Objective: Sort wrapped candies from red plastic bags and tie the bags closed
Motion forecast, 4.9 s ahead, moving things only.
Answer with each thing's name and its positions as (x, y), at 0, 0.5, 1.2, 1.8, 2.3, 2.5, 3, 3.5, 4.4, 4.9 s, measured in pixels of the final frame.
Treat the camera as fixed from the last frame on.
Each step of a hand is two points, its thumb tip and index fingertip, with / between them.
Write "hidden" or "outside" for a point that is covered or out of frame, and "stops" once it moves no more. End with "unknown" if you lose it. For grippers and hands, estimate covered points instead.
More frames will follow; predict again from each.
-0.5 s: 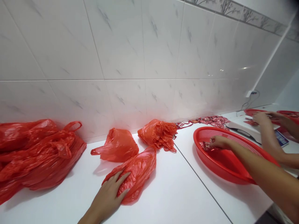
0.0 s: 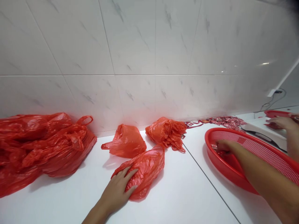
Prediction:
red plastic bag: (143, 172) (143, 174) (144, 189) (143, 188) (145, 185) (145, 188) stops
handful of wrapped candies: hidden hidden (151, 177) (151, 175) (143, 183) (146, 180) (146, 182) (144, 185) (147, 182) (146, 181)
left hand: (133, 184)/(136, 169) (133, 189)/(138, 172) (136, 205)/(141, 180) (134, 192)/(138, 185) (140, 191)/(140, 185) (131, 184)/(132, 184) (133, 184)/(135, 177) (135, 191)/(140, 186) (137, 192)/(142, 179) (134, 186)/(138, 175)

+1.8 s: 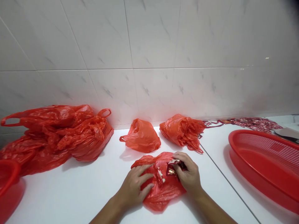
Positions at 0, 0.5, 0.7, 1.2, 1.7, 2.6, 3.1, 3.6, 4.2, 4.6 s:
handful of wrapped candies: (169, 170) (161, 177) (164, 174) (164, 176) (163, 179) (165, 176) (165, 175) (162, 177) (163, 179) (163, 180)
left hand: (150, 184)/(154, 178) (157, 184)/(157, 178) (149, 176)/(150, 176) (150, 176)/(153, 169) (153, 183)/(158, 179) (154, 184)/(160, 172) (151, 178)/(155, 168) (147, 173)/(152, 170) (145, 169)/(147, 167) (144, 168)/(146, 162)
right hand: (176, 164)/(173, 158) (167, 173)/(161, 168) (172, 166)/(168, 161) (173, 167)/(170, 162) (167, 177)/(162, 171) (170, 168)/(168, 169) (171, 166)/(170, 166) (169, 174)/(163, 173) (172, 172)/(169, 161) (174, 166)/(172, 157)

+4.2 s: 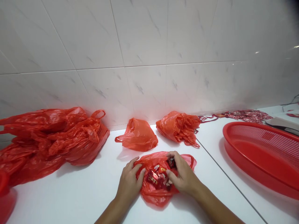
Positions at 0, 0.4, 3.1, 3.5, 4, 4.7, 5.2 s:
red plastic bag: (160, 179) (160, 181) (152, 187) (158, 185) (160, 198) (157, 199) (160, 206)
left hand: (143, 168)/(144, 166) (142, 167)/(143, 161) (157, 192)/(156, 180) (156, 191)/(158, 175) (151, 189)/(160, 174) (147, 176)/(145, 175) (156, 179)/(154, 183)
right hand: (169, 169)/(166, 158) (170, 163)/(168, 154) (154, 184)/(156, 166) (175, 157)/(169, 159) (168, 175)/(166, 180) (173, 163)/(170, 176) (167, 162)/(171, 174)

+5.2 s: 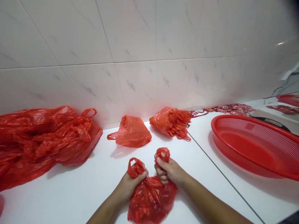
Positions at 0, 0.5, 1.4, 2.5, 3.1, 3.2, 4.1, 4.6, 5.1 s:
red plastic bag: (151, 196) (150, 198) (152, 205) (150, 198) stops
left hand: (148, 172)/(146, 176) (148, 171)/(148, 173) (148, 185)/(147, 186) (145, 178)/(157, 180) (144, 174)/(146, 162) (140, 172)/(144, 161) (153, 182)/(150, 170) (154, 184)/(153, 170) (151, 180)/(153, 171)
right hand: (157, 155)/(162, 166) (151, 160)/(152, 168) (139, 187)/(145, 180) (153, 160)/(153, 172) (161, 180)/(153, 180) (160, 179)/(151, 179) (157, 175)/(154, 178) (157, 178)/(154, 181) (155, 180)/(152, 181)

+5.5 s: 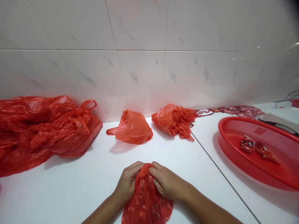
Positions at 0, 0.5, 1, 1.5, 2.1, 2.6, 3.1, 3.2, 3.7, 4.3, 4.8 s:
red plastic bag: (146, 198) (147, 188) (145, 153) (149, 170) (149, 166) (150, 170) (147, 170) (147, 172) (149, 173) (149, 177) (148, 179)
left hand: (148, 175)/(153, 171) (137, 161)/(140, 160) (118, 150)/(118, 150) (129, 154)/(127, 167) (122, 153)/(128, 155) (153, 189)/(149, 154) (152, 181)/(151, 161) (153, 181)/(151, 162) (145, 175)/(150, 169) (144, 179)/(142, 179) (144, 181)/(143, 182)
right hand: (152, 180)/(150, 182) (159, 158)/(150, 159) (175, 139)/(170, 148) (169, 145)/(173, 159) (168, 147)/(171, 152) (152, 184)/(146, 156) (155, 180)/(144, 162) (154, 180)/(142, 162) (150, 185)/(143, 162) (156, 177)/(155, 174) (155, 179)/(153, 178)

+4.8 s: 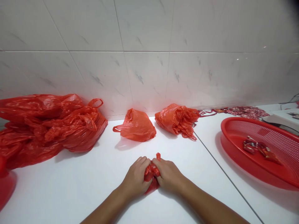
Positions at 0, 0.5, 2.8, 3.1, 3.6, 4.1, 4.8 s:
red plastic bag: (137, 126) (137, 126) (137, 126) (137, 126) (142, 128) (139, 134) (140, 142)
right hand: (158, 174)/(157, 173) (156, 175)/(154, 172) (159, 165)/(159, 168) (160, 159)/(159, 163) (160, 142)/(164, 131) (156, 139)/(158, 141) (159, 135)/(159, 132)

